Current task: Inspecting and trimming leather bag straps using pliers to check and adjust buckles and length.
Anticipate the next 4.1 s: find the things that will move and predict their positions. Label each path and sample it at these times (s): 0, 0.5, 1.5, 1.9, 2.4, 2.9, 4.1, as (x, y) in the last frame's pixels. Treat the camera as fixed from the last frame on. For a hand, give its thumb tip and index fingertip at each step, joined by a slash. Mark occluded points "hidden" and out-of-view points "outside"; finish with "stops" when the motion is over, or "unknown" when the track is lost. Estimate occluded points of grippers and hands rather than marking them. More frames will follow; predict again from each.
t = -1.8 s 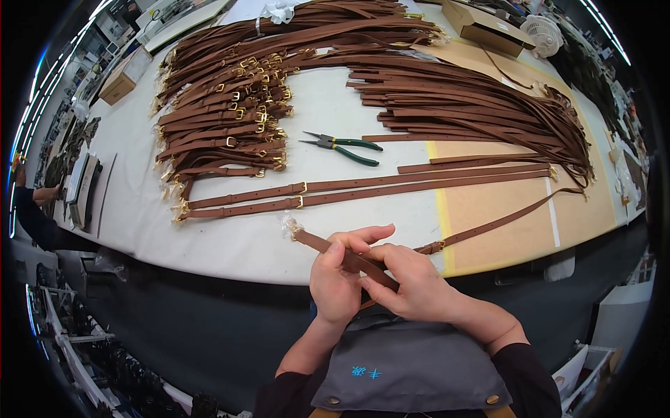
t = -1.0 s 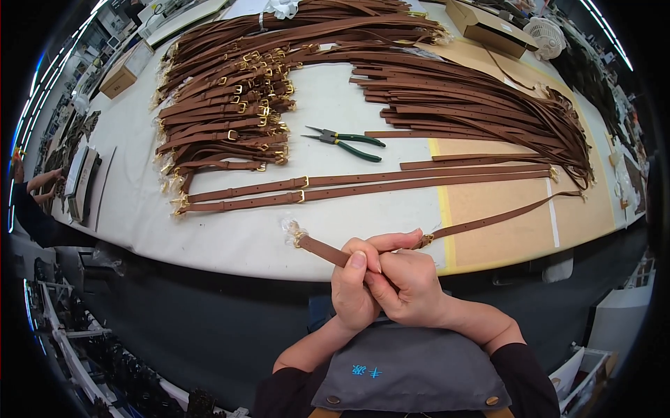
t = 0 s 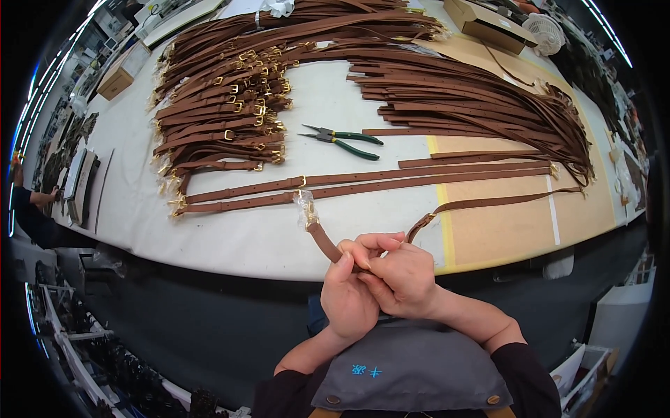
brown leather strap with gold buckle and clasps: (425, 220) (422, 222) (426, 237) (424, 231) (455, 247) (454, 246) (370, 194)
left hand: (347, 257)/(364, 268) (357, 261)/(367, 265) (319, 255)/(323, 265) (351, 269)/(343, 270) (331, 248)/(327, 253) (313, 250)/(311, 253) (239, 208)/(238, 203)
right hand: (363, 275)/(368, 270) (363, 272)/(367, 269) (374, 267)/(375, 270) (362, 286)/(372, 274) (390, 265)/(394, 252) (383, 266)/(389, 250) (553, 165)/(551, 153)

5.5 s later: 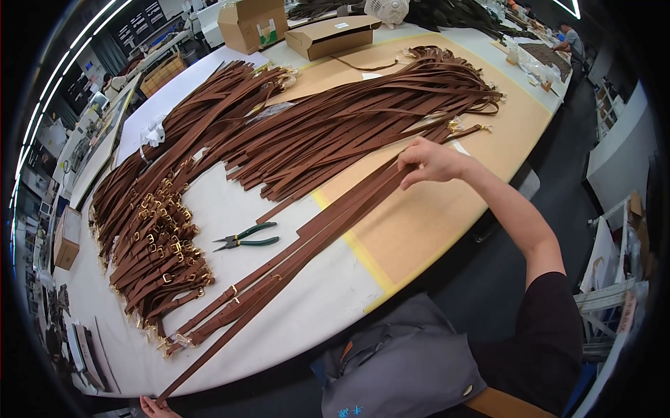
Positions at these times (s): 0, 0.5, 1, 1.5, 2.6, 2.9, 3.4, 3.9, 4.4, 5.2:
long brown leather strap with holes: (293, 272) (345, 265) (346, 272) (350, 268) (376, 261) (383, 257) (389, 248) (393, 252) (379, 249) (399, 235)
short brown leather strap with gold buckle: hidden hidden hidden hidden (110, 342) (146, 339) (235, 339) (264, 331) (282, 322) (299, 311)
left hand: (145, 398)/(142, 394) (164, 366)/(167, 365) (181, 364)/(178, 360) (239, 338)/(235, 334) (90, 311)/(83, 303) (160, 317)/(144, 302) (281, 311)/(266, 294) (323, 298)/(310, 289) (347, 286)/(336, 278) (367, 276)/(356, 263)
right hand: (403, 186)/(410, 176) (472, 168)/(468, 163) (491, 148)/(489, 143) (339, 241)/(332, 238) (275, 340)/(279, 336) (273, 323)/(279, 326) (287, 300)/(294, 309) (300, 303)/(286, 297) (390, 204)/(364, 202) (405, 222)/(395, 217)

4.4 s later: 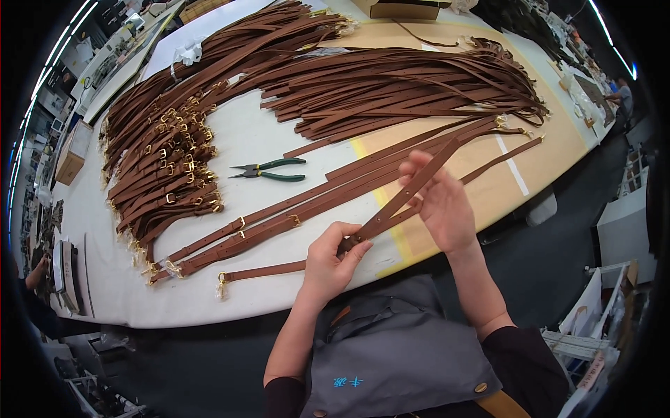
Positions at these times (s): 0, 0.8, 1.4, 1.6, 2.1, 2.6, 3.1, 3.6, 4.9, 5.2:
long brown leather strap with holes: (403, 215) (427, 206) (427, 204) (433, 203) (432, 211) (434, 217) (418, 229) (426, 214) (402, 215) (399, 212)
short brown leather strap with gold buckle: (288, 268) (309, 260) (315, 262) (314, 262) (303, 268) (300, 271) (309, 272) stops
left hand: (367, 244)/(357, 233) (390, 239)/(383, 223) (396, 236)/(392, 223) (386, 242)/(386, 225) (377, 251)/(368, 234) (375, 257)/(369, 248) (379, 265)/(378, 253) (380, 261)/(374, 251) (372, 264)/(368, 254) (370, 261)/(365, 251)
right hand: (439, 170)/(412, 160) (443, 194)/(434, 187) (443, 208)/(435, 198) (398, 239)/(390, 222) (371, 235)/(364, 219) (372, 240)/(365, 228) (289, 338)/(296, 319) (392, 247)/(403, 246) (376, 252)/(383, 251) (379, 248)/(387, 248)

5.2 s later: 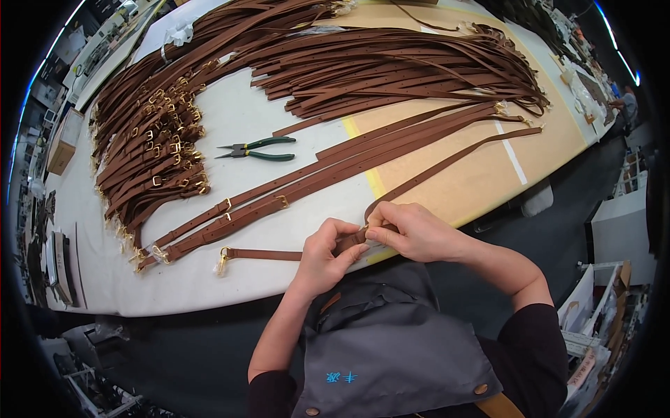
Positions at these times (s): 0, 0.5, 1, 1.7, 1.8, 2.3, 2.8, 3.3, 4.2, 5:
long brown leather strap with holes: (394, 194) (391, 195) (391, 191) (406, 182) (405, 183) (406, 193) (428, 192) (420, 192) (434, 197) (427, 196)
short brown leather strap with gold buckle: (296, 256) (297, 256) (296, 255) (287, 249) (280, 249) (299, 254) (297, 247) (294, 239) (327, 238) (325, 242)
left hand: (362, 245)/(357, 234) (362, 248)/(357, 239) (363, 252)/(355, 239) (347, 254)/(326, 244) (352, 251)/(335, 249) (300, 265)/(290, 266) (254, 264)/(246, 268) (286, 254)/(279, 256) (323, 247)/(318, 230) (326, 249)/(321, 236)
right hand: (372, 232)/(381, 232) (368, 237)/(375, 238) (370, 241)/(375, 235) (360, 250)/(367, 240) (359, 256)/(365, 244) (362, 257)/(364, 248) (375, 237)/(378, 232) (318, 254)/(316, 235) (322, 223)/(333, 225) (338, 237)/(348, 235)

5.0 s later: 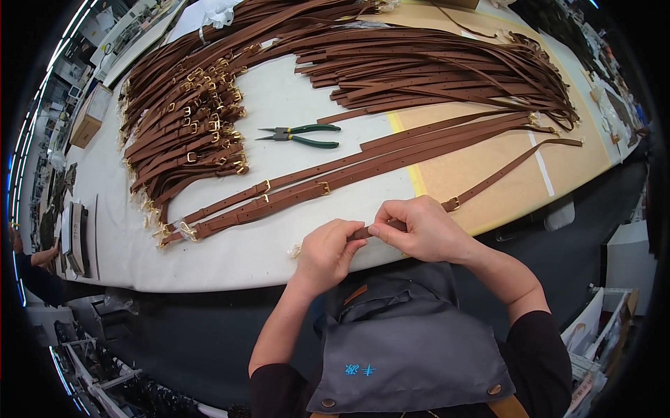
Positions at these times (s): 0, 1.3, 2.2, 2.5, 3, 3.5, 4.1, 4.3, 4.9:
long brown leather strap with holes: (466, 196) (457, 191) (446, 182) (454, 179) stops
short brown leather strap with gold buckle: (363, 232) (364, 247) (369, 250) (373, 251) (372, 262) (368, 253) (366, 251) (359, 251) (373, 245)
left hand: (363, 240)/(360, 226) (357, 248)/(362, 228) (358, 256)/(356, 247) (362, 256)/(365, 253) (362, 261)/(367, 259) (358, 257)/(363, 257) (357, 257)/(361, 257) (366, 260)/(364, 249) (366, 256)/(361, 242)
right hand: (378, 228)/(387, 227) (374, 245)/(380, 240) (369, 264)/(370, 249) (375, 260)/(367, 243) (372, 272)/(368, 262) (373, 268)/(379, 242) (375, 261)/(371, 246) (380, 246)/(382, 237) (403, 208)/(384, 208)

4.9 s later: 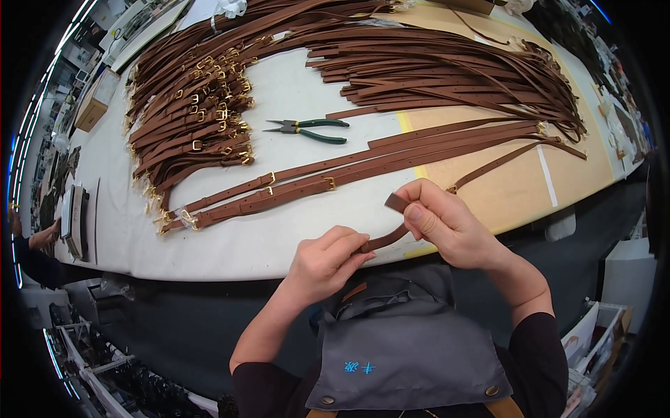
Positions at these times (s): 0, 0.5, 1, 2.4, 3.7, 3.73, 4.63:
short brown leather strap with gold buckle: (377, 243) (376, 243) (373, 247) (370, 251) (368, 252) stops
right hand: (410, 208)/(391, 207) (391, 242)/(402, 243) (387, 248)/(396, 246) (390, 256)/(397, 251) (385, 255)/(397, 251) (385, 257)/(396, 252) (384, 260)/(392, 258)

